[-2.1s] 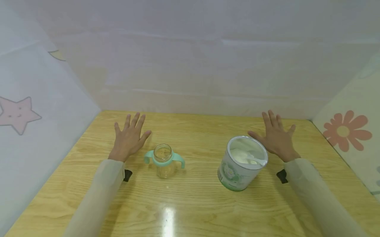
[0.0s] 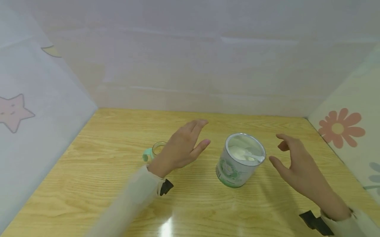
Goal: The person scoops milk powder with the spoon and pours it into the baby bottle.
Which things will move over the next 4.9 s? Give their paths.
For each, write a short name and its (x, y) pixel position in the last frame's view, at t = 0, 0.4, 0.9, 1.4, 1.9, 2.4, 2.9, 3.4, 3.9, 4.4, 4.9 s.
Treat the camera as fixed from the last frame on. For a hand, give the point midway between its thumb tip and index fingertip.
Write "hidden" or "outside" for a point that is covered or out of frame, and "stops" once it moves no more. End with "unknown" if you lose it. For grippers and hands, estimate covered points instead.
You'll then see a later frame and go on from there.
white plastic measuring spoon: (254, 157) (254, 157) (253, 157) (251, 150) (248, 146) (244, 149) (242, 152) (244, 144) (248, 146) (247, 146) (250, 150)
left hand: (213, 132) (228, 144) (235, 153) (239, 153) (241, 154) stops
right hand: (278, 148) (267, 157) (262, 161) (259, 148) (253, 143) (251, 151) (247, 149) (246, 144) (254, 134) (253, 134) (253, 141)

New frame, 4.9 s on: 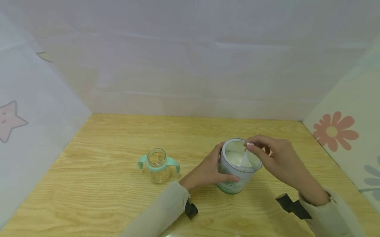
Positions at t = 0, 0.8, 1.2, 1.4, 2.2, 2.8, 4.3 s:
white plastic measuring spoon: (247, 155) (247, 150) (249, 148) (250, 146) (248, 150) (252, 153) (251, 142)
right hand: (250, 147) (252, 138) (254, 135) (256, 133) (255, 140) (262, 145) (262, 129)

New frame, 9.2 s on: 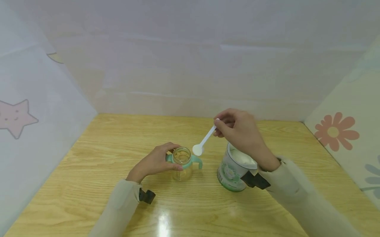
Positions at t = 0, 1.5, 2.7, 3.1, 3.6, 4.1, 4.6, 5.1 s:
white plastic measuring spoon: (207, 137) (191, 152) (193, 159) (192, 161) (191, 161) (193, 158) (203, 149) (220, 143)
right hand: (219, 123) (204, 154) (207, 168) (205, 173) (206, 175) (208, 171) (220, 158) (237, 146)

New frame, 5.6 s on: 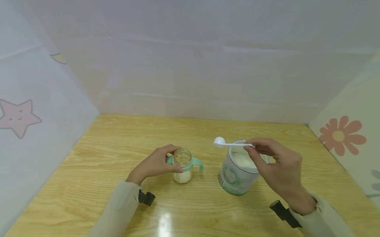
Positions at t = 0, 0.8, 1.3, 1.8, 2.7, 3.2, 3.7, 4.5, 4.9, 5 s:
white plastic measuring spoon: (233, 144) (251, 143) (256, 145) (258, 146) (256, 149) (254, 151) (251, 153) (245, 155) (245, 159) (244, 160)
left hand: (188, 161) (187, 161) (187, 160) (187, 155) (209, 150) (227, 155) (237, 159) (245, 162) stops
right hand: (252, 146) (272, 143) (274, 144) (276, 144) (269, 145) (264, 148) (261, 151) (253, 157) (249, 158) (249, 159)

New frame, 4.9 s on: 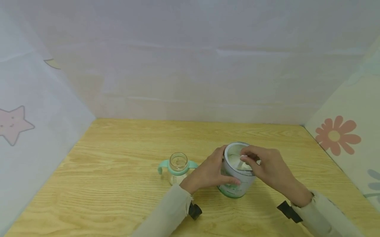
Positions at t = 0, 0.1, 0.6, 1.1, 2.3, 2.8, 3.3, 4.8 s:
white plastic measuring spoon: (242, 161) (241, 162) (241, 162) (248, 156) (253, 158) (255, 156) (255, 153) (256, 149)
right hand: (246, 160) (245, 160) (244, 161) (251, 152) (258, 151) (261, 146) (261, 142) (262, 138)

